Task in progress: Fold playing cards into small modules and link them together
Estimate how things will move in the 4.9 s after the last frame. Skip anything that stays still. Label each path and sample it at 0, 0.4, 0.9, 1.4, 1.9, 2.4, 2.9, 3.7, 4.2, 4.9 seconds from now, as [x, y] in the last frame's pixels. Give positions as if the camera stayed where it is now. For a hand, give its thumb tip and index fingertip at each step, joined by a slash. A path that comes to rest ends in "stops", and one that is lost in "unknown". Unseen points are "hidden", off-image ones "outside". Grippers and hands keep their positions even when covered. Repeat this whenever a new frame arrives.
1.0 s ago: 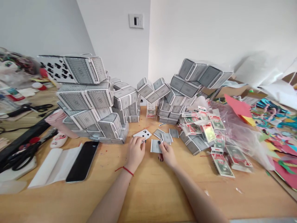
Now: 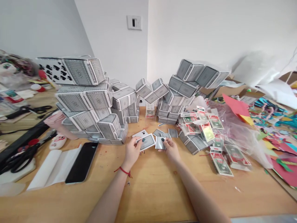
folded playing card module: [160, 143] [160, 143] [160, 143] [161, 144] [160, 146] [160, 149] [158, 148] [154, 151] [157, 141] [148, 145]
flat playing card: [147, 142] [146, 143] [147, 142] [149, 146] [149, 148] [149, 149] [149, 149] [150, 151] [157, 151] [158, 146]
left hand: [142, 141]/[142, 140] [143, 142]/[143, 141] [142, 141]/[142, 141] [144, 144]/[146, 144] [145, 144]/[147, 145] [145, 145]/[147, 147] [146, 143]/[145, 145] [150, 145]/[149, 148] [153, 148]/[152, 142] [150, 149]/[148, 138]
right hand: [163, 140]/[162, 141] [163, 140]/[161, 141] [164, 140]/[162, 141] [163, 140]/[162, 142] [161, 143]/[159, 140] [160, 145]/[156, 142] [159, 144]/[155, 143] [156, 146]/[152, 144] [160, 142]/[160, 141] [164, 143]/[167, 132]

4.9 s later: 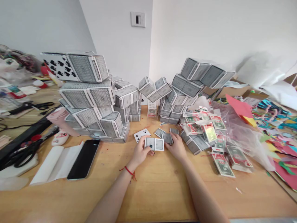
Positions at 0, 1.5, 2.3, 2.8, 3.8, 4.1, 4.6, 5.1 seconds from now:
flat playing card: [159, 145] [155, 144] [154, 147] [153, 148] hidden hidden hidden hidden
folded playing card: [168, 138] [164, 144] [164, 147] [163, 148] [159, 150] [159, 150] [155, 143] hidden
left hand: [151, 148]/[150, 137] [148, 142]/[145, 139] [147, 143]/[146, 142] [147, 143]/[146, 142] [151, 146]/[150, 145] [151, 146]/[149, 145] [147, 140]/[146, 136] [147, 145]/[149, 145]
right hand: [165, 143]/[169, 132] [158, 152]/[159, 137] [159, 155]/[157, 141] [158, 157]/[156, 142] [154, 158]/[153, 143] [153, 158]/[153, 143] [157, 146]/[158, 136] [161, 143]/[158, 141]

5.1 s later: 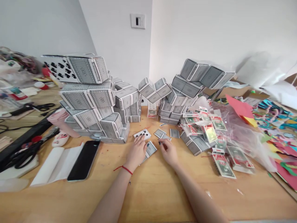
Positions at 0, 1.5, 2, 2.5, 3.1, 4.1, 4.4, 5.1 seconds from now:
flat playing card: [142, 134] [143, 138] [144, 138] [147, 141] [151, 143] [147, 137] [147, 137] [149, 138]
left hand: [147, 146]/[149, 146] [139, 139]/[139, 134] [139, 139]/[140, 134] [143, 141]/[143, 135] [150, 145]/[149, 139] [143, 140]/[142, 137] [143, 140]/[143, 137] [145, 141]/[145, 139]
right hand: [161, 144]/[158, 142] [164, 140]/[164, 137] [162, 142]/[161, 139] [163, 143]/[162, 142] [162, 141]/[160, 140] [162, 145]/[164, 134] [164, 141]/[165, 137] [165, 140]/[166, 140]

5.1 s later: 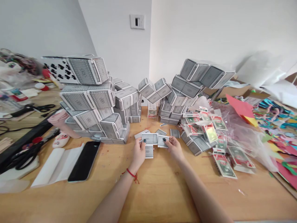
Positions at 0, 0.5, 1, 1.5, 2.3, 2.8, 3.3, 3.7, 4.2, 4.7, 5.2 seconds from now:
flat playing card: [149, 139] [150, 139] [150, 140] [151, 141] [151, 142] [150, 144] [150, 143] [150, 144] [141, 137] [133, 135] [134, 136]
folded playing card: [163, 141] [163, 141] [164, 142] [165, 142] [161, 143] [161, 145] [161, 145] [160, 145] [152, 134] [144, 132] [146, 133]
flat playing card: hidden hidden hidden hidden [143, 136] [143, 136] [143, 136] [143, 136] [145, 138] [147, 139] [149, 139]
left hand: [146, 141]/[145, 139] [147, 142]/[147, 139] [147, 143]/[147, 139] [148, 144]/[148, 140] [149, 144]/[148, 141] [149, 144]/[148, 141] [148, 143]/[147, 140] [148, 145]/[149, 145] [141, 139]/[141, 137] [135, 137]/[133, 135] [137, 137]/[135, 135]
right hand: [166, 140]/[167, 140] [166, 140]/[166, 136] [166, 142]/[163, 137] [163, 143]/[164, 136] [160, 145]/[160, 138] [160, 144]/[160, 140] [161, 144]/[160, 140] [159, 145]/[158, 141] [162, 140]/[159, 140] [150, 137]/[152, 137] [154, 135]/[154, 138]

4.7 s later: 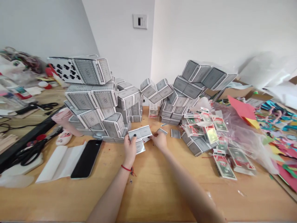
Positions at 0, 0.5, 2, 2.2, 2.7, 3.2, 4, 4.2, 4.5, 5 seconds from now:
folded playing card module: [140, 147] [140, 147] [140, 147] [140, 147] [140, 147] [140, 147] [140, 147] [149, 141] [150, 139] [145, 139]
flat playing card: [134, 134] [136, 135] [141, 136] [141, 136] [143, 138] [145, 140] [144, 140] hidden hidden hidden
folded playing card: [145, 131] [147, 132] [151, 137] [152, 137] [154, 141] [155, 144] [156, 142] [160, 141] [161, 146] [156, 144]
flat playing card: [148, 139] [150, 139] [166, 138] [165, 142] [167, 146] [169, 147] [166, 144] [169, 141] [170, 147] [166, 143]
left hand: [137, 136]/[134, 134] [138, 136]/[136, 135] [142, 138]/[142, 134] [142, 138]/[143, 134] [145, 140]/[144, 136] [146, 141]/[146, 136] [148, 143]/[147, 136] [148, 145]/[148, 143] [146, 144]/[150, 141] [149, 144]/[148, 138]
right hand: [151, 136]/[153, 137] [155, 135]/[155, 138] [173, 140]/[170, 136] [172, 142]/[169, 139] [174, 144]/[169, 141] [174, 145]/[169, 143] [170, 140]/[168, 140] [177, 137]/[171, 136] [169, 143]/[168, 135] [166, 144]/[165, 142]

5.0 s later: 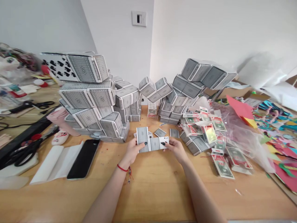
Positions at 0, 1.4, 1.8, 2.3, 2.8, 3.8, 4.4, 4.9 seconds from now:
right hand: [165, 144]/[164, 142] [164, 144]/[165, 146] [165, 144]/[166, 146] [161, 145]/[163, 147] [160, 146]/[161, 148] [157, 148]/[160, 148] unknown

